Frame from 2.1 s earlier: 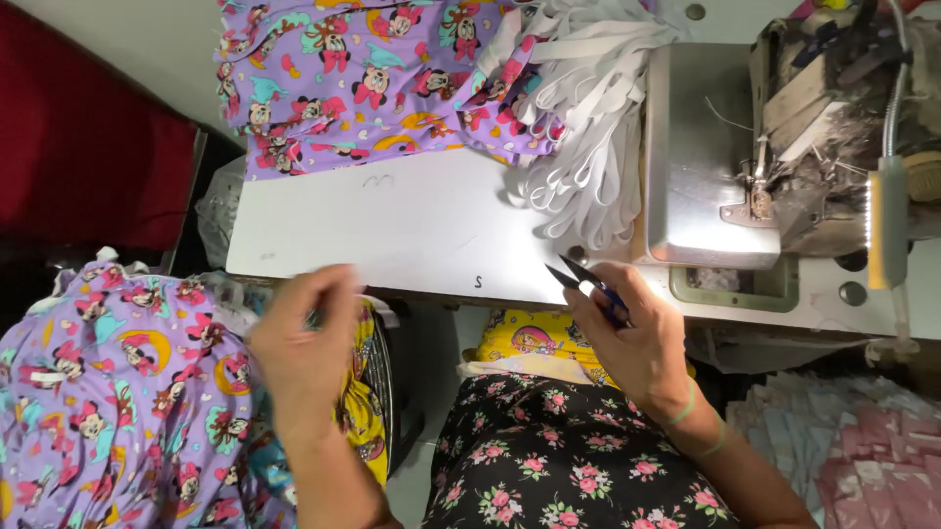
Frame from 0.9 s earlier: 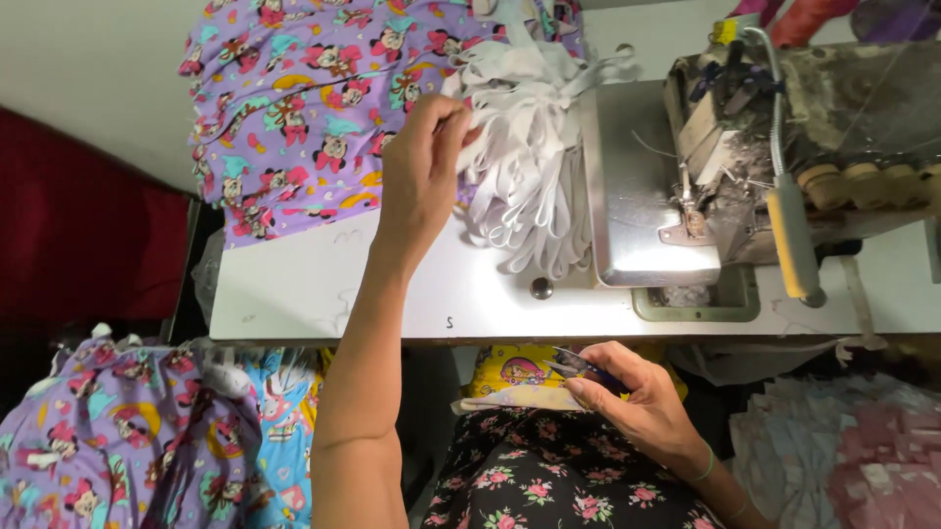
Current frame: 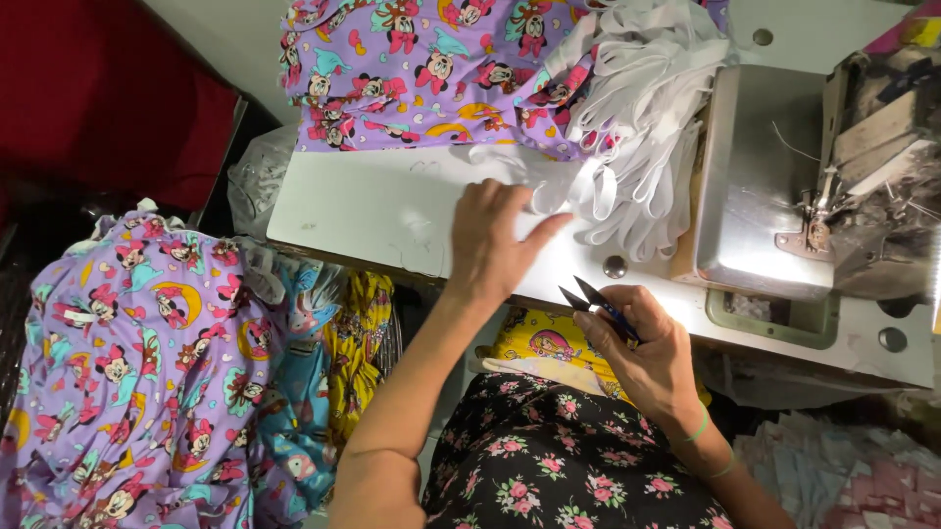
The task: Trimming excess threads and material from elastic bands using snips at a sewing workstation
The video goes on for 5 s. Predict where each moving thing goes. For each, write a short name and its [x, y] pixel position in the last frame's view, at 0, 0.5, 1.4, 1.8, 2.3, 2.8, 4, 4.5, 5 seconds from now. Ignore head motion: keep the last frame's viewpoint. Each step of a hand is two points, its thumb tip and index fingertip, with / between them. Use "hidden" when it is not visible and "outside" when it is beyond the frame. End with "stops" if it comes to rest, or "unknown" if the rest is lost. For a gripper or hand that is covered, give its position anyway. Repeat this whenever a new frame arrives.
black thread snips: [603, 309] [608, 307] [555, 276] [592, 272] [588, 270] [609, 276] [598, 261] [575, 297] [605, 279]
small bunch of white elastic bands: [507, 166] [518, 186] [526, 238] [530, 266] [528, 289] [540, 265] [537, 283] [524, 300] [537, 291]
left hand: [568, 218]/[530, 211] [517, 204]/[514, 205] [546, 284]/[549, 220] [530, 256]/[538, 246] [548, 278]/[530, 279] [548, 259]/[543, 264] [521, 285]/[538, 268] [550, 301]/[543, 256] [537, 298]/[529, 279]
right hand: [580, 319]/[589, 304] [587, 316]/[596, 301] [549, 292]/[568, 280] [581, 281]/[596, 273] [574, 275]/[597, 281] [601, 287]/[610, 283] [586, 271]/[606, 270] [563, 308]/[582, 308] [588, 287]/[607, 280]

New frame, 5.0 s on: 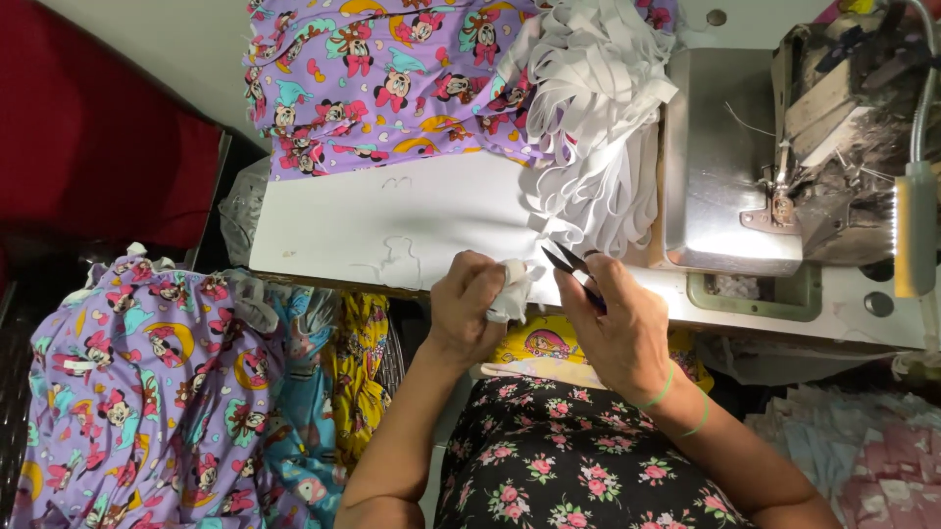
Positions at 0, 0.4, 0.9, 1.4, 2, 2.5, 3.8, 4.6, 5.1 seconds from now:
black thread snips: [578, 272] [553, 291] [580, 266] [550, 310] [556, 284] [583, 271] [560, 285] [570, 267] [551, 272]
small bunch of white elastic bands: [510, 291] [518, 297] [522, 300] [525, 295] [519, 310] [511, 306] [515, 304] [498, 298] [502, 303]
left hand: [512, 298]/[504, 280] [548, 295]/[532, 234] [541, 301]/[528, 283] [556, 277]/[553, 240] [534, 293]/[529, 283] [536, 275]/[527, 274] [552, 294]/[537, 259] [536, 289]/[505, 251] [551, 291]/[522, 243]
right hand: [562, 281]/[580, 273] [543, 302]/[562, 299] [567, 275]/[582, 270] [555, 323]/[554, 320] [548, 295]/[568, 292] [569, 282]/[587, 276] [550, 297]/[572, 304] [561, 279]/[577, 273] [543, 290]/[559, 284]

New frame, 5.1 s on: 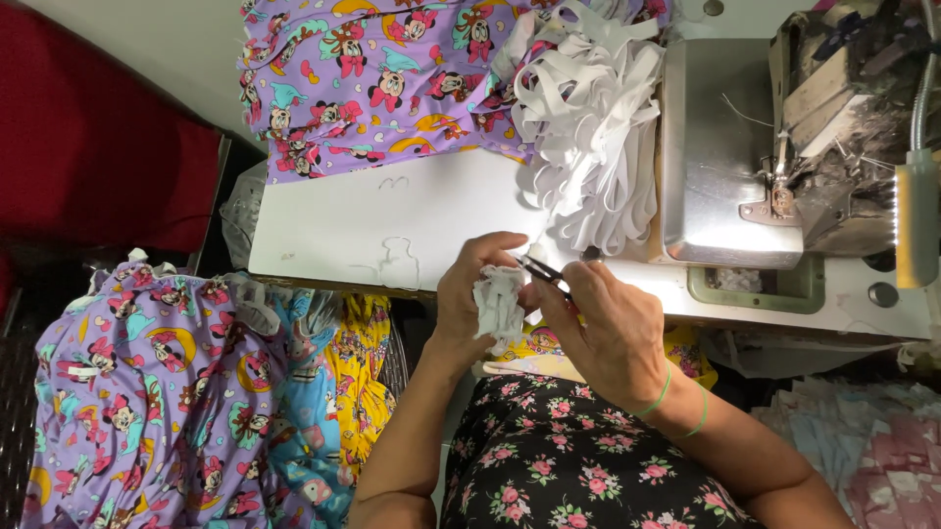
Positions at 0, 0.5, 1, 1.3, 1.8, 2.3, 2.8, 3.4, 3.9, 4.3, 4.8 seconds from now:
black thread snips: [547, 273] [569, 260] [552, 290] [569, 257] [558, 290] [555, 272] [544, 277] [570, 258] [571, 290] [588, 272] [617, 286]
small bunch of white elastic bands: [498, 304] [494, 309] [494, 306] [487, 328] [487, 309] [483, 325] [488, 309] [494, 316] [497, 300] [508, 307] [526, 285]
left hand: [548, 291]/[518, 243] [536, 269]/[520, 268] [534, 263]/[531, 254] [528, 284]/[525, 279] [531, 272]/[521, 257] [518, 285]/[514, 274] [520, 289]/[513, 252] [521, 283]/[528, 273] [540, 267]/[535, 253] [547, 282]/[544, 263] [568, 270]/[566, 245]
right hand: [539, 291]/[556, 285] [553, 270]/[574, 264] [550, 304]/[555, 299] [555, 268]/[576, 262] [558, 303]/[560, 300] [545, 285]/[564, 275] [534, 288]/[553, 282] [555, 267]/[577, 260] [565, 302]/[570, 303] [570, 275]/[588, 275] [598, 292]/[618, 290]

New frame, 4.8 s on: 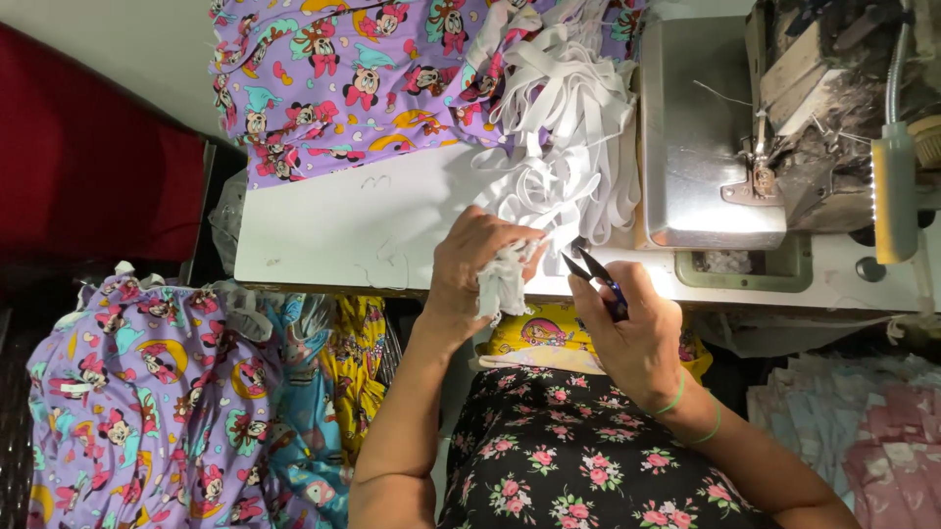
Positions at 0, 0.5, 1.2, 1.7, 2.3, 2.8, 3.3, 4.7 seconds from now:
black thread snips: [597, 276] [602, 246] [684, 357] outside outside hidden hidden [534, 249]
small bunch of white elastic bands: [503, 281] [525, 294] [588, 373] [848, 474] outside outside hidden hidden
left hand: [545, 264]/[541, 238] [570, 262]/[566, 244] [673, 365]/[654, 328] outside outside [865, 484]/[897, 445] [697, 337]/[711, 330] [468, 246]/[471, 243]
right hand: [578, 284]/[598, 281] [581, 251]/[602, 254] [619, 384]/[650, 310] [811, 454]/[825, 428] outside outside outside [500, 268]/[515, 233]

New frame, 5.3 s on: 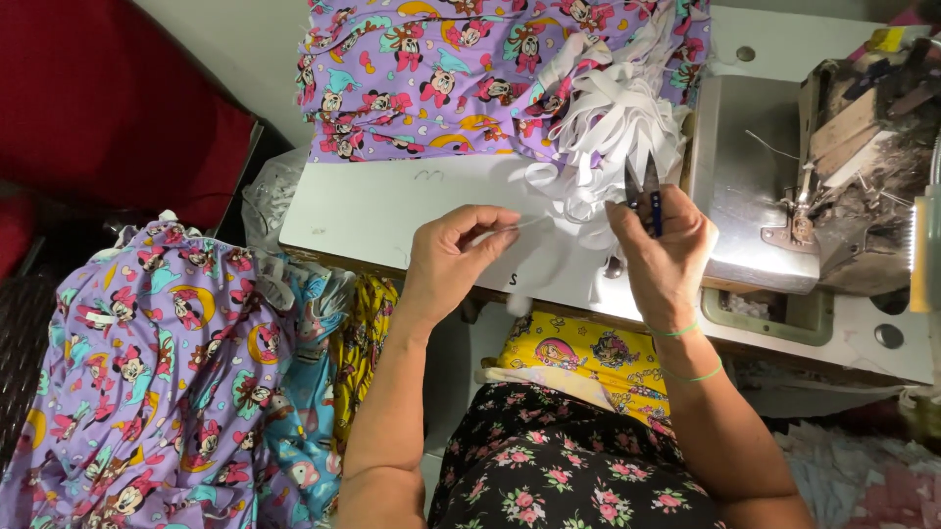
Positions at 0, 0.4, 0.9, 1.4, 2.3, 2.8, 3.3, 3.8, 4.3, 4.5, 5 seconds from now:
black thread snips: [644, 200] [568, 252] [549, 236] [553, 236] [573, 255] [553, 256] [548, 263] [552, 247] [558, 249] [575, 257] [553, 252]
small bunch of white elastic bands: [518, 287] [505, 241] [520, 223] [506, 256] [512, 243] [520, 259] [522, 244] [505, 254] [506, 258] [489, 253] [498, 257]
left hand: [514, 236]/[515, 213] [509, 208]/[508, 196] [537, 226]/[519, 178] [526, 239]/[512, 223] [517, 228]/[516, 227] [557, 266]/[542, 233] [547, 226]/[531, 227] [514, 252]/[510, 240] [537, 239]/[538, 229] [514, 228]/[512, 224] [515, 231]/[517, 227]
right hand: [606, 208]/[622, 225] [555, 255]/[568, 241] [533, 241]/[548, 233] [536, 241]/[555, 236] [558, 265]/[576, 263] [540, 269]/[560, 266] [545, 277]/[553, 279] [538, 254]/[554, 250] [551, 263]/[556, 267] [557, 265]/[573, 266] [538, 256]/[555, 257]

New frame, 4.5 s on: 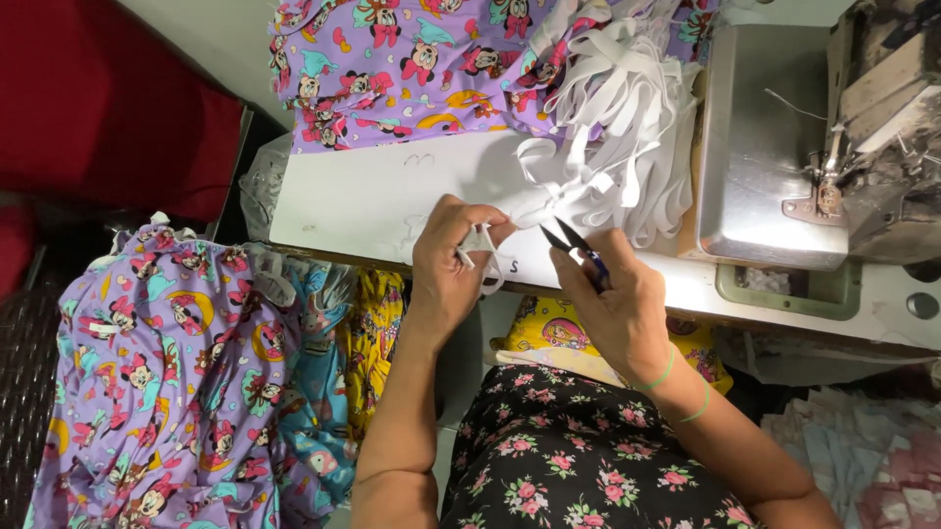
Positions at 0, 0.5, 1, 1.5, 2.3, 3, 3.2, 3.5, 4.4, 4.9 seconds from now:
black thread snips: [578, 251] [553, 246] [549, 251] [578, 243] [589, 259] [577, 252] [573, 240] [560, 241] [559, 248] [577, 247]
small bunch of white elastic bands: [482, 256] [492, 261] [514, 267] [508, 259] [520, 259] [517, 259] [513, 264] [512, 270] [514, 275] [501, 269]
left hand: [508, 226]/[505, 222] [508, 231]/[510, 227] [541, 256]/[546, 209] [527, 243]/[532, 225] [539, 256]/[534, 242] [540, 239]/[536, 229] [527, 257]/[527, 247] [530, 265]/[518, 223] [546, 268]/[528, 236] [523, 257]/[520, 253]
right hand: [558, 261]/[576, 261] [537, 252]/[556, 251] [540, 269]/[561, 264] [561, 251]/[582, 251] [572, 268]/[591, 266] [570, 265]/[575, 271] [557, 253]/[580, 249] [552, 254]/[570, 251] [546, 262]/[570, 258] [559, 255]/[581, 253]

